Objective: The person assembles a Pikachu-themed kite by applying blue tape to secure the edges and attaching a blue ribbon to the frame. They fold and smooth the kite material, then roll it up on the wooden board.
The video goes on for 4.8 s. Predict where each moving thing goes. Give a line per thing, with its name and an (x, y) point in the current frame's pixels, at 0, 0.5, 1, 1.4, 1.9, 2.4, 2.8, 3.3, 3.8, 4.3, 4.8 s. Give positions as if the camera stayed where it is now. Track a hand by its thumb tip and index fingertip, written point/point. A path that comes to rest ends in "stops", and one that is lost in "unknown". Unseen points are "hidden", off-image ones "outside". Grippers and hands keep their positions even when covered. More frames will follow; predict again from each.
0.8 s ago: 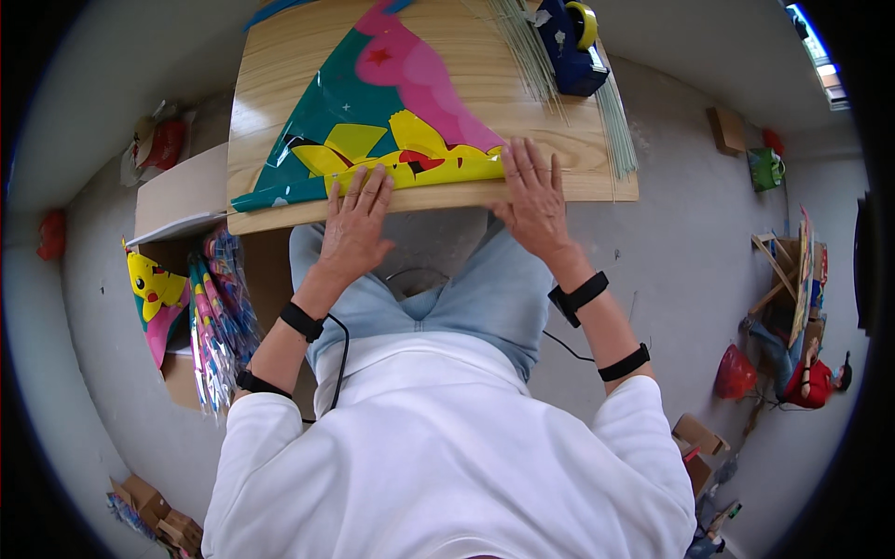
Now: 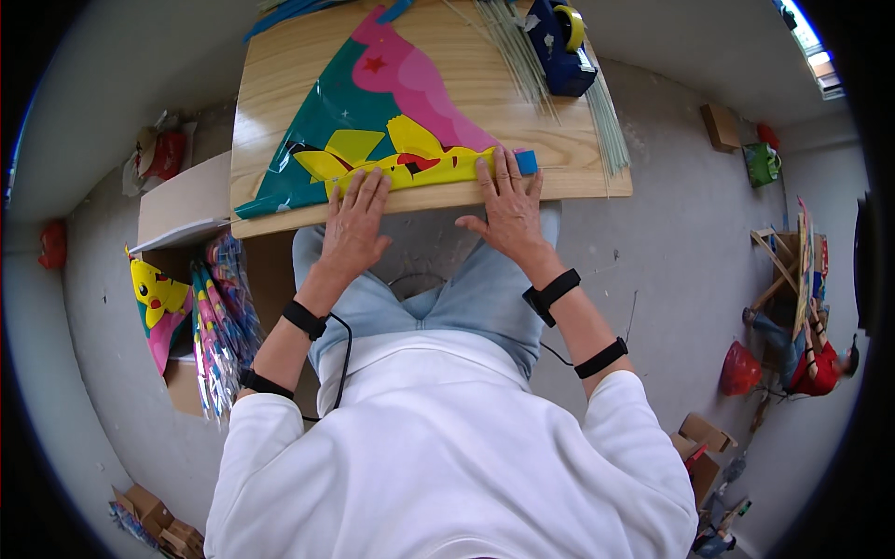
Pikachu-print teal and pink kite: (383, 133) (380, 134) (369, 139) (366, 145) (375, 137) (372, 136) (372, 137) (399, 148) (391, 152) (381, 156) (381, 152)
left hand: (385, 242)/(388, 179) (391, 238)/(395, 176) (368, 248)/(366, 187) (314, 248)/(288, 194) (290, 153)/(275, 140) (302, 142)/(291, 134) (297, 139)/(291, 134) (314, 176)/(316, 173) (310, 178)/(312, 170) (272, 187)/(270, 182) (259, 191)/(252, 183)
right hand: (460, 223)/(483, 159) (462, 222)/(487, 157) (416, 237)/(417, 169) (422, 235)/(419, 169) (424, 233)/(416, 172) (421, 232)/(414, 173) (421, 231)/(413, 174) (421, 222)/(413, 173) (420, 220)/(414, 172) (425, 223)/(415, 171) (428, 221)/(417, 171)

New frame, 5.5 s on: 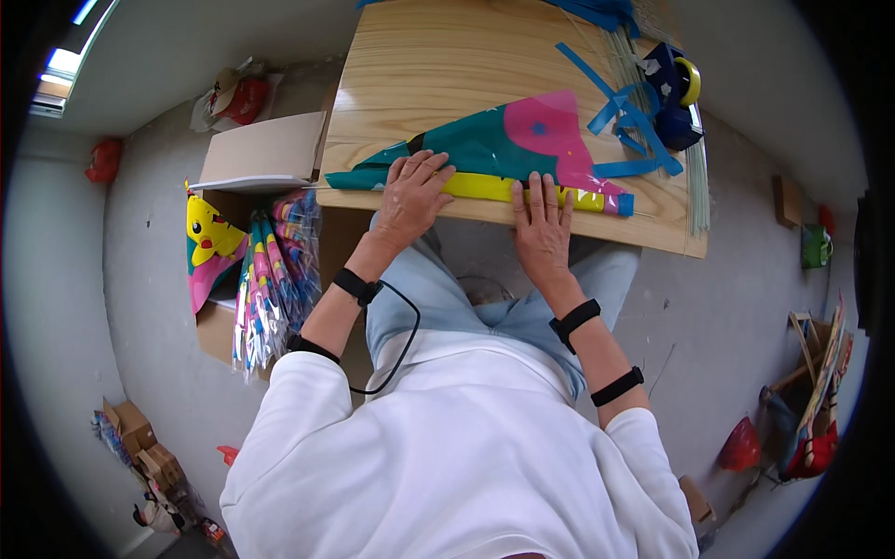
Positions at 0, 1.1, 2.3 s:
left hand: (446, 196)/(449, 169) (485, 173)/(491, 167) (493, 171)/(496, 169)

